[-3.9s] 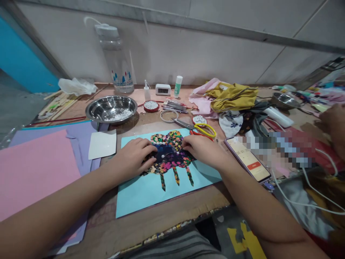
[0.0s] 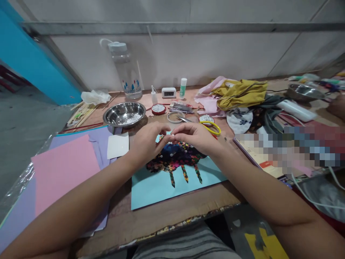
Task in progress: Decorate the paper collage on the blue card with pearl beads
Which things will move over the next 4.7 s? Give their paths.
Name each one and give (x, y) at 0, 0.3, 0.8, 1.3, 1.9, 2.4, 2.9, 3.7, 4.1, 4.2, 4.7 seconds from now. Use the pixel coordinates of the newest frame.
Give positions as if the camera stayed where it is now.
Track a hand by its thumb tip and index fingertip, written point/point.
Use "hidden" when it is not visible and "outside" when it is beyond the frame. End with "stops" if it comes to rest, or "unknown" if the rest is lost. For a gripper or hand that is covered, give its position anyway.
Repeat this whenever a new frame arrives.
strip of pearl beads: (170, 135) (170, 137) (172, 138) (171, 138) (165, 141) hidden hidden hidden (151, 145) (151, 144) hidden
left hand: (171, 136)/(168, 132) (173, 139)/(170, 136) (175, 139)/(169, 139) (168, 139)/(166, 138) (165, 147)/(168, 143) (164, 147)/(168, 143) (164, 147)/(168, 143) (161, 148)/(168, 143) (151, 152)/(156, 144) (152, 151)/(154, 144) (147, 153)/(149, 145)
right hand: (173, 138)/(172, 136) (173, 141)/(173, 140) (173, 141)/(173, 140) (178, 141)/(177, 139) (185, 143)/(184, 142) (174, 175)/(170, 176) (175, 182)/(173, 184) (172, 167)/(170, 167) (174, 159)/(172, 158) (173, 158)/(172, 157) (156, 159)/(154, 157)

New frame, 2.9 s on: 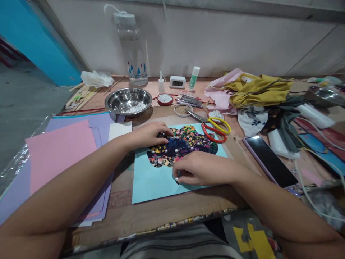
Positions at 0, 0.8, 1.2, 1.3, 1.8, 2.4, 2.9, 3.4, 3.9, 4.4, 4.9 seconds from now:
left hand: (169, 141)/(173, 137) (166, 142)/(173, 137) (155, 145)/(160, 137) (156, 144)/(159, 136) (150, 146)/(153, 137) (146, 144)/(152, 138) stops
right hand: (181, 180)/(177, 182) (178, 163)/(175, 163) (180, 155)/(178, 154) (180, 154)/(178, 153) (161, 153)/(158, 151) (151, 150)/(151, 152) (151, 149)/(150, 149) (150, 150)/(149, 150) (152, 151)/(153, 154) (150, 151)/(148, 153) (148, 149)/(146, 150)

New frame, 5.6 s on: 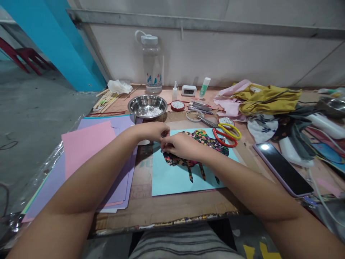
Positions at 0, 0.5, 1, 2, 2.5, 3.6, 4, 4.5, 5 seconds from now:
red and yellow scissors: (219, 129) (219, 129) (219, 129) (219, 129) (219, 129) (218, 127) (218, 127) (222, 118) (221, 118)
blue card with floral collage: (194, 163) (194, 163) (194, 163) (194, 163) (194, 163) (194, 163) (194, 163) (204, 155) (203, 155)
strip of pearl beads: hidden hidden hidden (163, 141) (162, 138) (162, 139) (161, 138) (169, 126) (168, 126)
left hand: (164, 143)/(167, 139) (163, 143)/(166, 140) (165, 144)/(167, 138) (162, 151)/(166, 141) (163, 140)/(166, 135) (162, 142)/(168, 135) (158, 139)/(162, 139) (163, 128)/(163, 128) (165, 124)/(167, 122)
right hand: (166, 149)/(162, 151) (165, 150)/(163, 151) (176, 137)/(172, 139) (202, 131)/(199, 132) (211, 124)/(206, 124) (217, 125)/(213, 122) (225, 133)/(218, 123) (229, 123)/(225, 118) (226, 127)/(222, 120)

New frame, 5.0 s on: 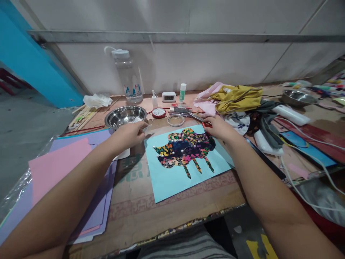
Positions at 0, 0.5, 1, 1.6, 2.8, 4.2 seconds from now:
red and yellow scissors: (201, 120) (202, 121) (209, 120) (214, 123) (203, 127) (203, 125)
blue card with floral collage: (186, 159) (185, 160) (183, 161) (171, 164) stops
strip of pearl beads: (148, 135) (154, 133) (147, 144) (149, 132) (157, 133) (145, 117)
left hand: (144, 133)/(147, 131) (155, 137)/(150, 140) (146, 140)/(149, 140) (146, 130)/(150, 129) (161, 133)/(160, 131) (143, 112)/(145, 117)
right hand: (206, 128)/(202, 122) (210, 131)/(205, 121) (216, 128)/(212, 118) (225, 116)/(222, 113) (214, 128)/(212, 125) (163, 127)/(163, 128)

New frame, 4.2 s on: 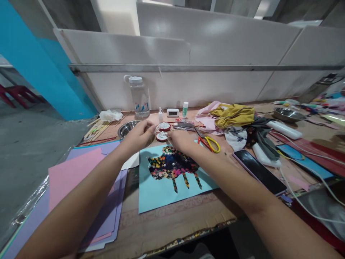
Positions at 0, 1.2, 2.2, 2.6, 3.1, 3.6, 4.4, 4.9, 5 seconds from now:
red and yellow scissors: (205, 140) (205, 140) (201, 140) (202, 140) (202, 139) (206, 138) (210, 135) stops
strip of pearl beads: (156, 130) hidden (160, 142) (152, 150) (154, 150) (157, 151) (159, 148) (154, 178) (154, 179)
left hand: (155, 126)/(155, 131) (175, 148)/(171, 149) (155, 143)/(156, 142) (152, 151)/(152, 146) (155, 169)/(153, 166) (154, 166)/(155, 163) (156, 146)/(160, 149) (159, 168)/(161, 165) (161, 165)/(161, 163)
right hand: (169, 139)/(169, 140) (193, 141)/(188, 141) (197, 137)/(194, 136) (200, 135)/(198, 135) (204, 143)/(202, 138) (212, 137)/(208, 134) (193, 146)/(190, 144) (193, 143)/(187, 138) (191, 140)/(184, 135)

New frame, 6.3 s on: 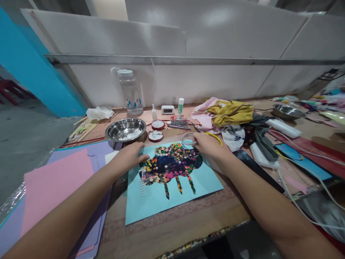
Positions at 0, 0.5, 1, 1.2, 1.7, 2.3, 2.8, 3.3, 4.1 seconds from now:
blue card with floral collage: (170, 178) (180, 166) stops
thin white tape roll: (189, 141) (194, 128) (172, 152) (174, 155) (169, 147) (161, 153) (167, 152) (172, 152) (174, 150)
left hand: (148, 155)/(145, 149) (147, 145)/(150, 142) (160, 148)/(162, 144) (166, 157)/(168, 153) (160, 150)/(164, 143) (160, 150)/(163, 144) (160, 147)/(163, 143) (165, 158)/(171, 158) (166, 155)/(169, 145)
right hand: (195, 144)/(193, 142) (198, 135)/(198, 134) (178, 151)/(180, 156) (176, 156)/(175, 155) (178, 149)/(173, 146) (174, 162)/(171, 145) (175, 156)/(173, 155) (178, 153)/(175, 154) (181, 143)/(178, 143)

